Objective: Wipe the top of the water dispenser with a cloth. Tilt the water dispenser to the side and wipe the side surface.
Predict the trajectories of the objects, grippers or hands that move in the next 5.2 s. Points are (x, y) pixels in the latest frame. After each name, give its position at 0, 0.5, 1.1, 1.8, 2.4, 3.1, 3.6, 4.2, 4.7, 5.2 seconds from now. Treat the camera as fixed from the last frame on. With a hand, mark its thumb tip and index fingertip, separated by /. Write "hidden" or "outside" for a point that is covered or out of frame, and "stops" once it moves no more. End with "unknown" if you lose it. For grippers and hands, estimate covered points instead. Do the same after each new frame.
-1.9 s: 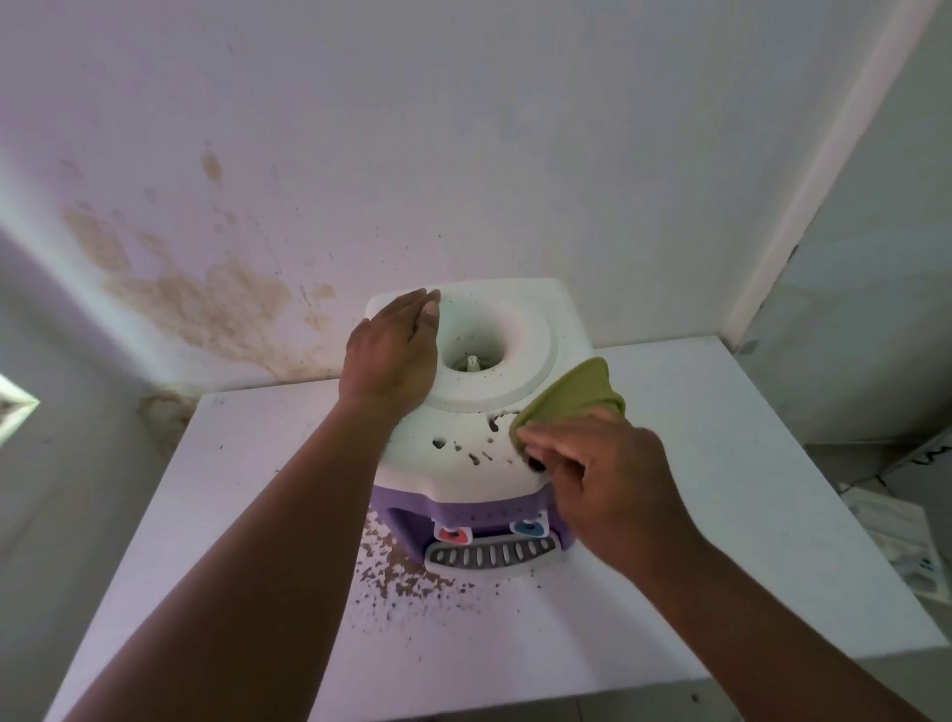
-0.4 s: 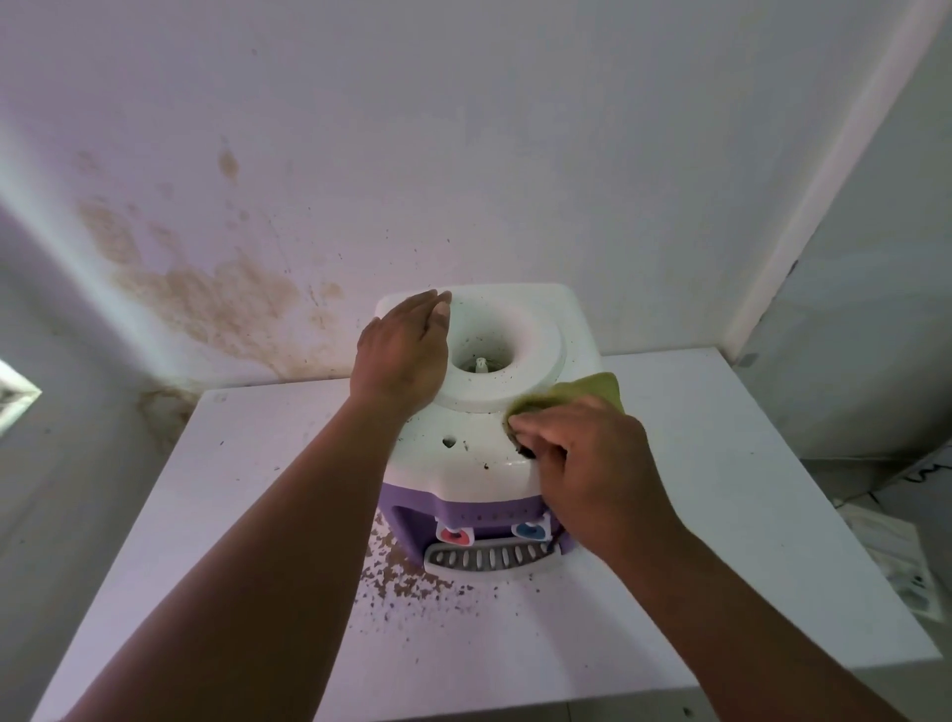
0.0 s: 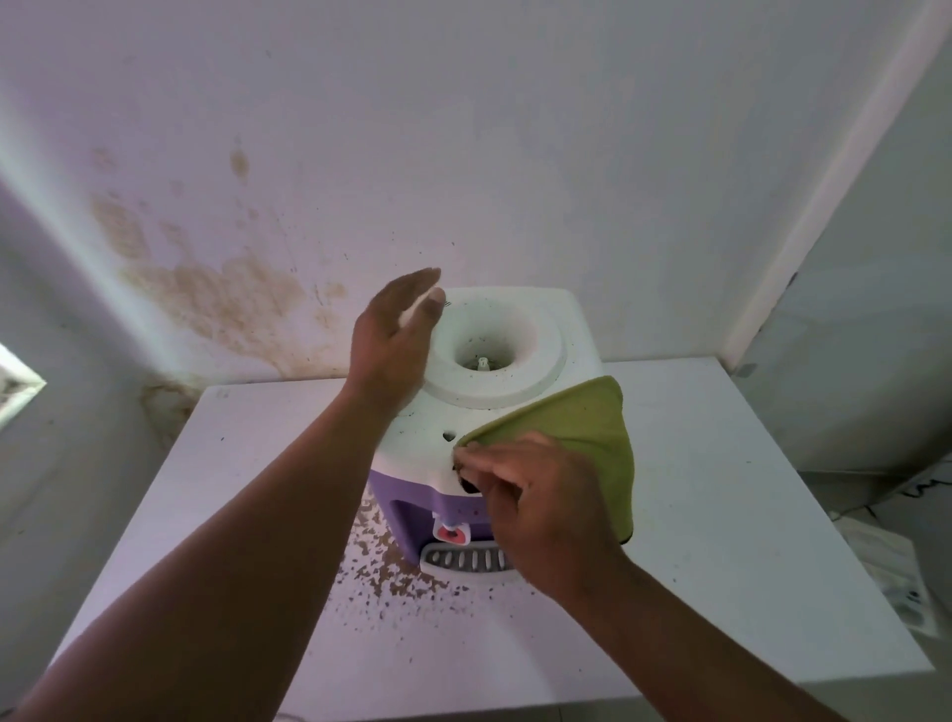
olive green cloth with black trim: (577, 439) (506, 485) (369, 454) (467, 545) (480, 548) (541, 569) (469, 557) (454, 540) (399, 504) (353, 455)
left hand: (434, 294)/(439, 274) (482, 403)/(486, 370) (402, 419)/(409, 405) (466, 426)/(470, 407) (478, 410)/(482, 394) (521, 445)/(518, 432) (462, 401)/(464, 389) (452, 409)/(454, 393) (405, 368)/(404, 369) (385, 311)/(389, 326)
right hand: (477, 461)/(465, 442) (497, 382)/(487, 353) (520, 356)/(499, 334) (503, 356)/(484, 363) (505, 356)/(487, 369) (503, 358)/(485, 364) (503, 359)/(483, 364) (504, 364)/(491, 374) (462, 363)/(479, 371) (373, 356)/(425, 318)

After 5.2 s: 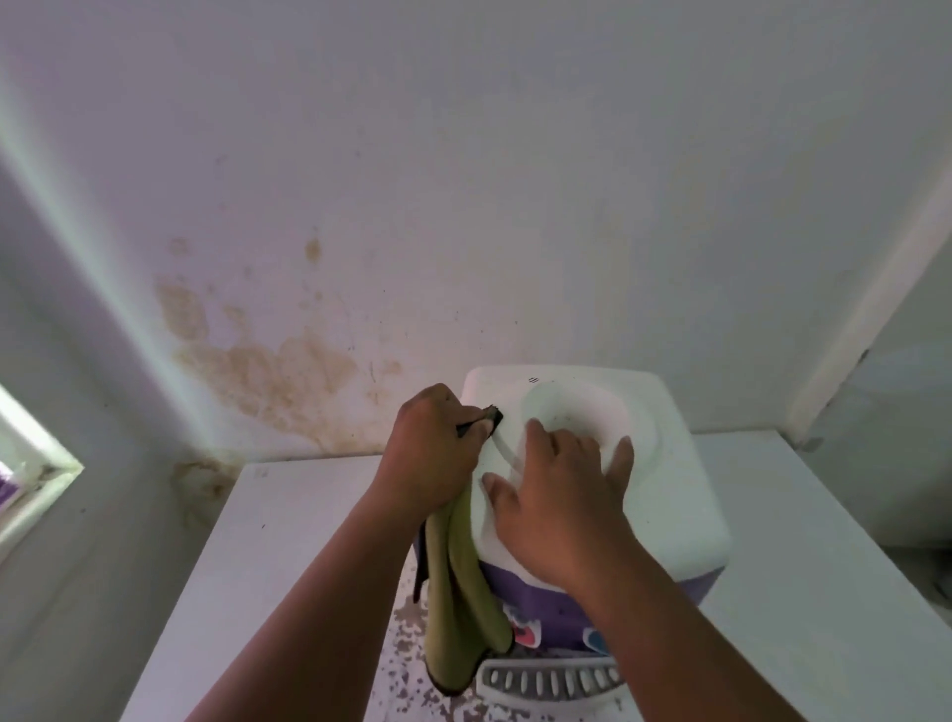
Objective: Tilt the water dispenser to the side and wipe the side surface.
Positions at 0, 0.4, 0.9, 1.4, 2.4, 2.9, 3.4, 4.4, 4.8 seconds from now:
white and purple water dispenser: (580, 506) (574, 514) (618, 572) (601, 649) outside outside (585, 700) (586, 671) (588, 649)
olive green cloth with black trim: (457, 581) (427, 522) (465, 581) (469, 599) outside outside outside (482, 705) outside
grey slotted drip tray: (550, 682) (550, 682) (550, 682) (550, 682) outside outside stops
left hand: (485, 412)/(487, 426) (485, 396)/(490, 395) (481, 426)/(489, 428) (463, 472)/(465, 477) (542, 721)/(540, 697) (529, 713)/(515, 695) (415, 618)/(424, 626) (462, 563)/(460, 562) (525, 616)/(525, 613)
right hand: (485, 468)/(529, 419) (470, 517)/(534, 444) (526, 559)/(563, 457) (467, 591)/(538, 459) (484, 628)/(531, 548) (476, 621)/(535, 537) (482, 594)/(547, 496) (525, 514)/(582, 442) (559, 499)/(575, 441)

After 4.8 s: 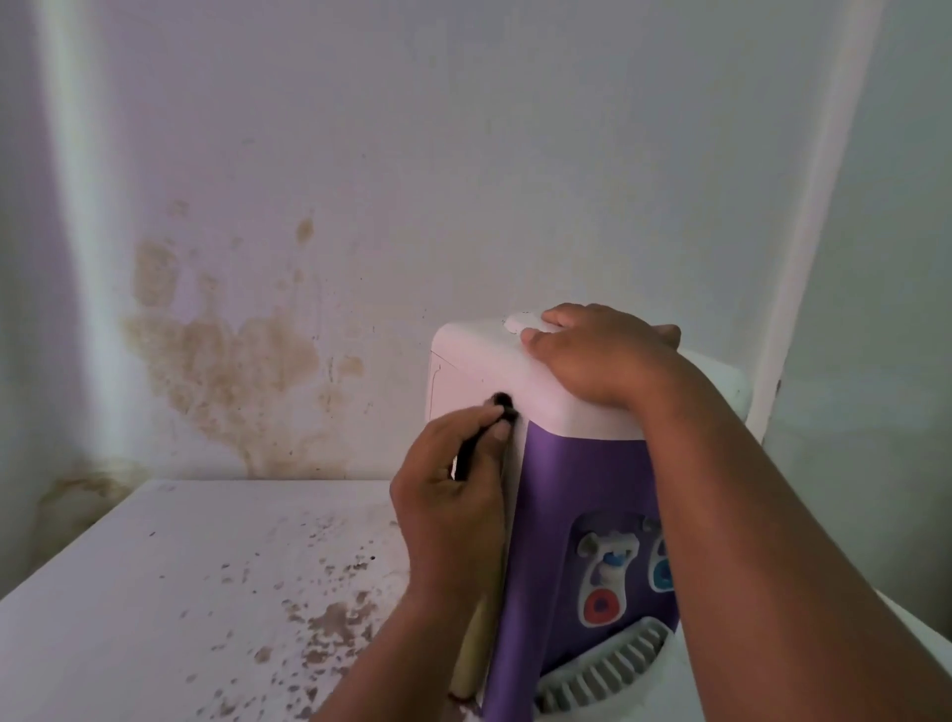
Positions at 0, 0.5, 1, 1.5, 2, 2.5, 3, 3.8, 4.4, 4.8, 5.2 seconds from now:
white and purple water dispenser: (565, 499) (570, 501) (550, 499) (545, 506) (549, 510) (562, 523) (561, 523) (563, 510) (557, 518) (562, 518) (552, 521)
olive green cloth with black trim: (480, 618) (480, 610) (489, 653) (480, 650) (473, 676) (481, 691) (465, 610) (446, 588) (499, 466) (442, 597) (444, 435)
left hand: (497, 426)/(499, 407) (494, 405)/(495, 382) (505, 432)/(501, 413) (477, 427)/(481, 415) (580, 502)/(490, 396) (607, 507)/(503, 396) (487, 405)/(482, 381) (441, 375)/(437, 358) (512, 457)/(510, 433) (440, 377)/(437, 361) (473, 413)/(470, 398)
right hand: (531, 323)/(542, 311) (496, 349)/(539, 318) (507, 379)/(533, 307) (490, 408)/(522, 327) (502, 420)/(507, 326) (512, 414)/(524, 350) (506, 325)/(527, 323) (508, 328)/(520, 323) (506, 326)/(527, 308) (512, 328)/(528, 310) (506, 327)/(525, 319)

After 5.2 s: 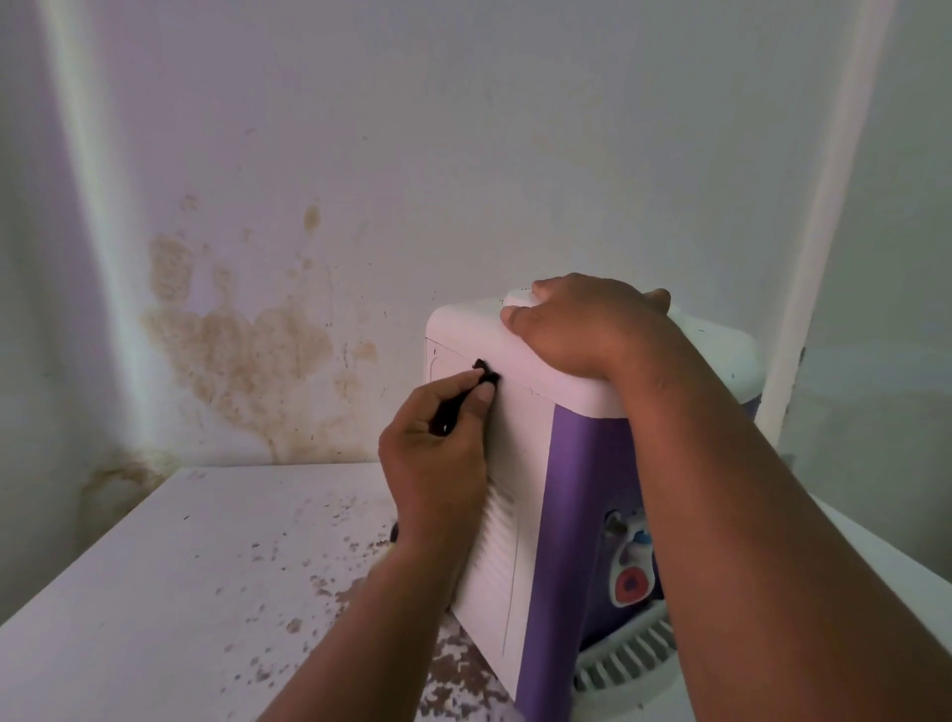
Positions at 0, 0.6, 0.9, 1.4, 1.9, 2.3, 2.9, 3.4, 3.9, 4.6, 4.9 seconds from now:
white and purple water dispenser: (565, 491) (577, 492) (577, 492) (574, 494) (581, 492) (588, 502) (582, 500) (576, 501) (575, 494) stops
olive green cloth with black trim: (454, 409) (527, 471) (532, 455) (535, 447) (533, 717) outside (520, 709) (487, 623) (430, 562) (495, 630) (467, 451)
left hand: (482, 388)/(477, 372) (541, 458)/(542, 434) (547, 444)/(547, 417) (553, 441)/(553, 413) (547, 481)/(553, 456) (554, 483)/(561, 459) (529, 462)/(533, 436) (498, 405)/(496, 382) (423, 371)/(420, 359) (498, 465)/(498, 444) (499, 423)/(498, 403)
right hand: (512, 300)/(532, 292) (515, 297)/(534, 296) (514, 303)/(545, 288) (525, 322)/(538, 284) (533, 322)/(542, 327) (560, 329)/(554, 329) (571, 343)/(554, 317) (560, 346)/(553, 321) (550, 345)/(554, 331) stops

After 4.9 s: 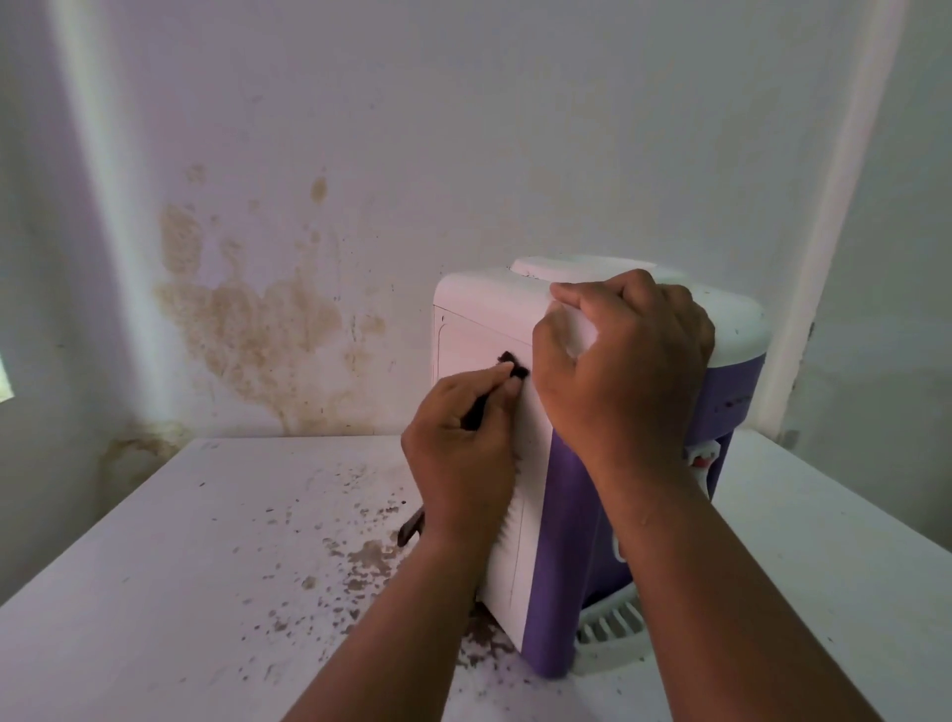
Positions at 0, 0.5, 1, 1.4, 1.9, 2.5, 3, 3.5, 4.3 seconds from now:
olive green cloth with black trim: (476, 409) (482, 569) (452, 551) (461, 587) (405, 599) (400, 604) (471, 581) (389, 596) (394, 590)
left hand: (507, 383)/(506, 363) (486, 378)/(483, 357) (454, 406)/(451, 393) (480, 422)/(477, 407) (517, 473)/(524, 454) (506, 462)/(507, 444) (486, 442)/(484, 427) (488, 455)/(489, 438) (501, 462)/(501, 441)
right hand: (561, 301)/(568, 285) (561, 304)/(566, 285) (560, 303)/(567, 285) (561, 304)/(565, 286) (563, 303)/(571, 284) (559, 304)/(568, 285) (562, 301)/(568, 285) (528, 494)/(628, 440) (541, 545)/(616, 505)

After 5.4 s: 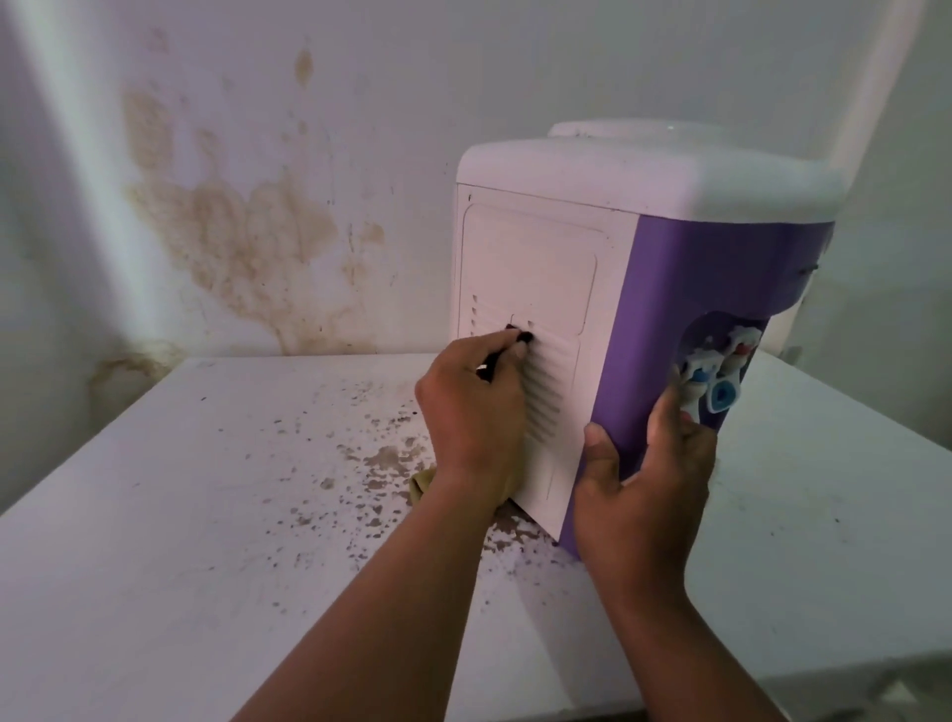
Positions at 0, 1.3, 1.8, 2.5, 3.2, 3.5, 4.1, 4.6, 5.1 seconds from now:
olive green cloth with black trim: (425, 485) (491, 460) (489, 459) (469, 440) (474, 457) (477, 445) (466, 433) stops
left hand: (520, 348)/(520, 329) (494, 317)/(494, 299) (490, 321)/(491, 305) (475, 338)/(471, 322) (466, 363)/(473, 362) (479, 361)/(478, 352) (448, 352)/(451, 322) (449, 359)/(455, 328) (433, 358)/(444, 334)
right hand: (592, 428)/(675, 378) (584, 248)/(601, 158) (583, 251)/(603, 162) (530, 392)/(555, 332) (575, 456)/(628, 380) (514, 424)/(540, 381) (489, 327)/(494, 322) (491, 334)/(493, 332) (498, 355)/(501, 349)

